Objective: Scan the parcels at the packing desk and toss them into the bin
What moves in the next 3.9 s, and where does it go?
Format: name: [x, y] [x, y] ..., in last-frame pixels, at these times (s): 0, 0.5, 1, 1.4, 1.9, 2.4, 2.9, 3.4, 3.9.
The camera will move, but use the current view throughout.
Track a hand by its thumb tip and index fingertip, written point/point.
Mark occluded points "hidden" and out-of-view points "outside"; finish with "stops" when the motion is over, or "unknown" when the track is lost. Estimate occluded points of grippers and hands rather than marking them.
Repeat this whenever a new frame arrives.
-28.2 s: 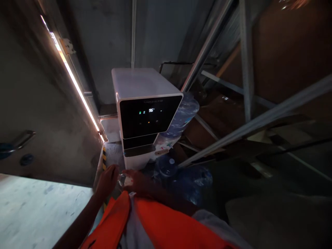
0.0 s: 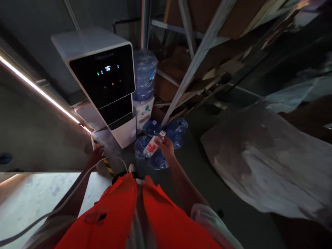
clear plastic bottle with red label: [154, 145] [136, 119] [129, 113] stops
left hand: [105, 147]/[106, 147] [125, 102]/[122, 89] [126, 98]/[122, 84] stops
right hand: [155, 140]/[159, 137] [133, 114]/[137, 111] [127, 109]/[129, 106] stops

